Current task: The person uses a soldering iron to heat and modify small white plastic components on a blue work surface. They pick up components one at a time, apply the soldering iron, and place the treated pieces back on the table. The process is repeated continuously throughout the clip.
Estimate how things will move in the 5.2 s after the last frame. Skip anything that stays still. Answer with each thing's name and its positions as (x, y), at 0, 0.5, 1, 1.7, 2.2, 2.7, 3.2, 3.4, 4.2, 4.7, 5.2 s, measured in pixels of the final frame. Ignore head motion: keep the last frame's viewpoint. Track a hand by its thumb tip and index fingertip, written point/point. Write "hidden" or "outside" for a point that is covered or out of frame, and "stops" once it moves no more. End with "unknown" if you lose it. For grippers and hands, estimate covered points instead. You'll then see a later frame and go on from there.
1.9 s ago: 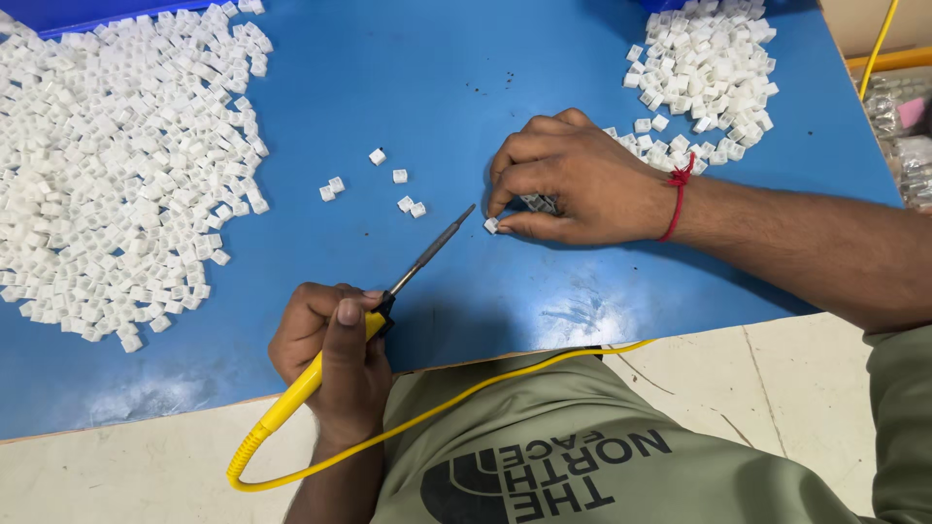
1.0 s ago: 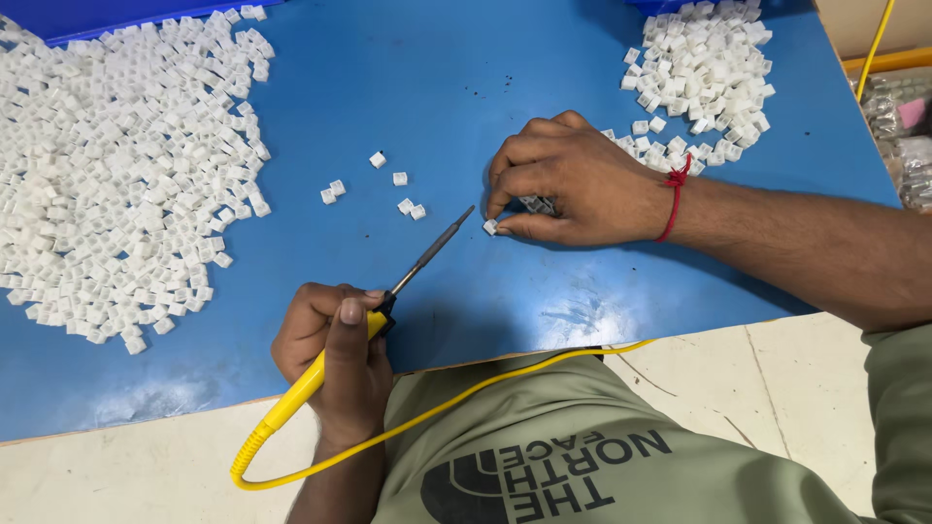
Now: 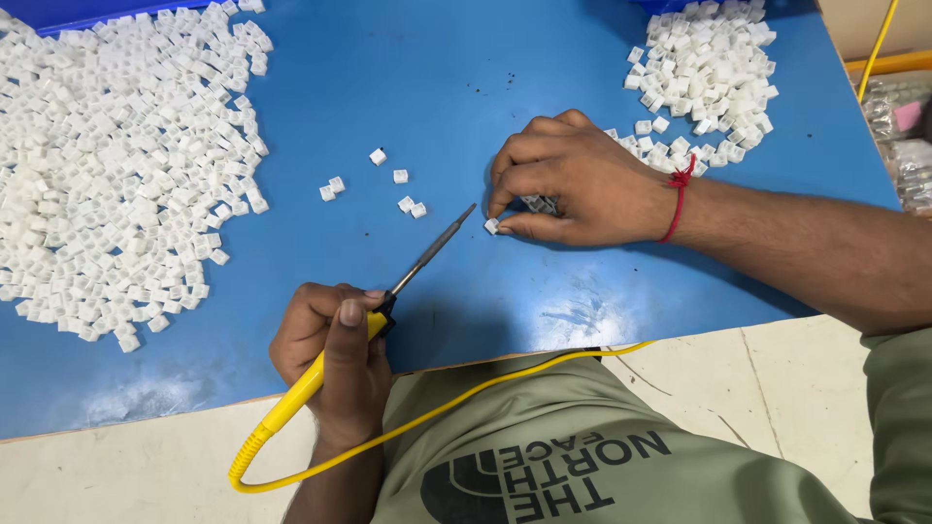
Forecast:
yellow soldering iron: (360, 333) (360, 334) (361, 336) (360, 333) (360, 332) (361, 334) (352, 328) (349, 330) (346, 328) stops
left hand: (348, 302)/(361, 313) (348, 303)/(357, 315) (348, 306)/(357, 318) (346, 303)/(360, 315) (343, 302)/(359, 313) (346, 301)/(362, 311) (337, 301)/(332, 298) (337, 301)/(321, 308) (330, 301)/(317, 297) (329, 302)/(318, 306) (322, 302)/(307, 318)

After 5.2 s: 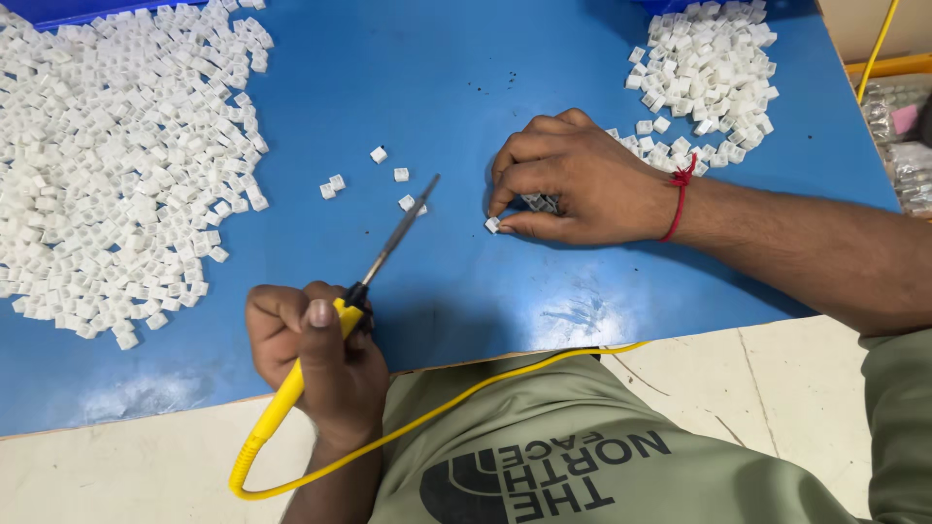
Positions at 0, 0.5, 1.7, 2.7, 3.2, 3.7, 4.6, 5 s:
yellow soldering iron: (338, 327) (351, 330) (356, 329) (340, 332) (363, 339) (363, 340) (367, 339) (347, 332)
left hand: (320, 301)/(305, 317) (334, 301)/(319, 334) (343, 302)/(323, 327) (323, 307)/(309, 317) (361, 306)/(344, 318) (364, 306)/(349, 319) (367, 303)/(354, 317) (333, 305)/(324, 306)

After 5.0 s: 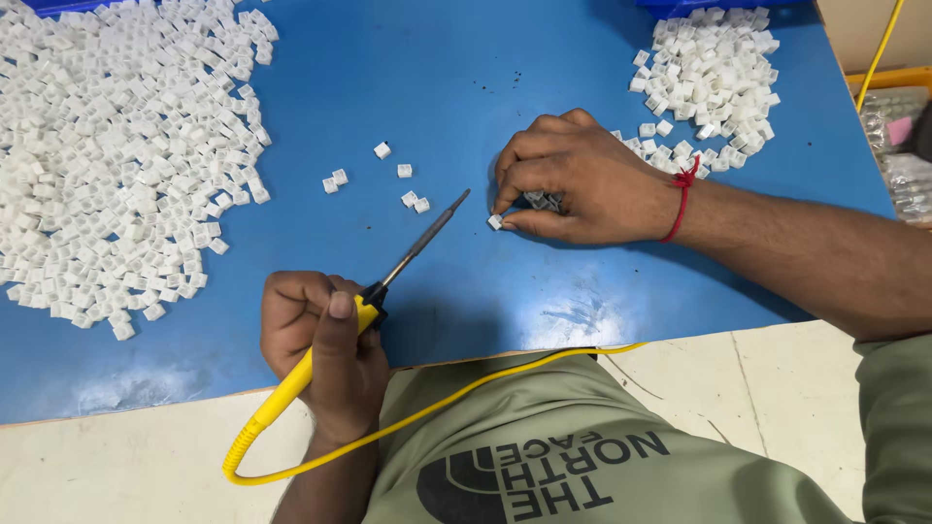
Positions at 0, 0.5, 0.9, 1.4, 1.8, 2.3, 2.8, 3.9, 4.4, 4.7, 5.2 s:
yellow soldering iron: (352, 325) (358, 326) (358, 325) (358, 325) (359, 325) (361, 327) (361, 326) (360, 325) (357, 325) (345, 327) (330, 332)
left hand: (339, 297)/(329, 298) (348, 296)/(343, 298) (348, 294)/(344, 299) (350, 294)/(345, 297) (352, 292)/(348, 295) (354, 293)/(350, 296) (352, 293)/(350, 298) (351, 294)/(347, 297) (350, 296)/(345, 298) (350, 292)/(349, 300) (338, 293)/(338, 301)

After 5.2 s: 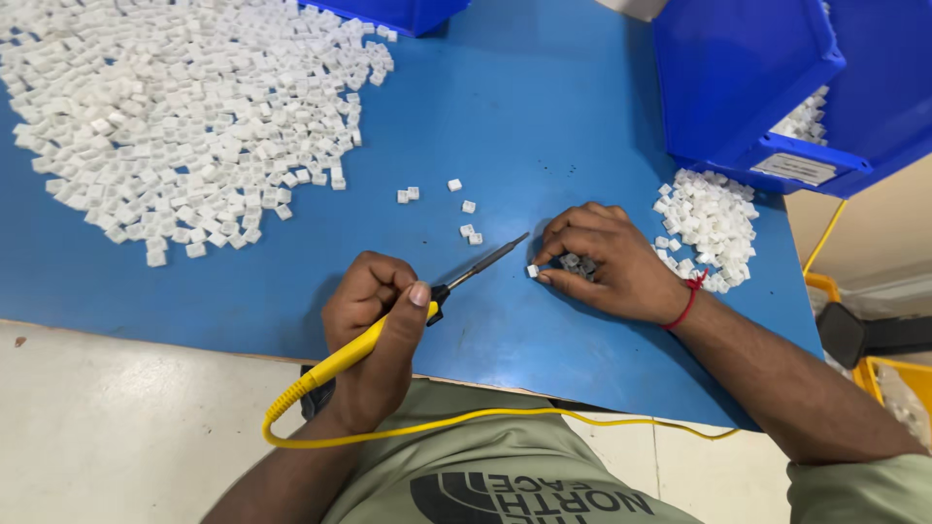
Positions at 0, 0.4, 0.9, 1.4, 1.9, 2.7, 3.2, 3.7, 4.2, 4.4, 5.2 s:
left hand: (422, 287)/(414, 295) (426, 289)/(410, 306) (424, 287)/(405, 315) (429, 289)/(411, 317) (427, 285)/(409, 312) (410, 281)/(407, 300) (422, 288)/(407, 315) (417, 286)/(404, 312) (427, 289)/(411, 317) stops

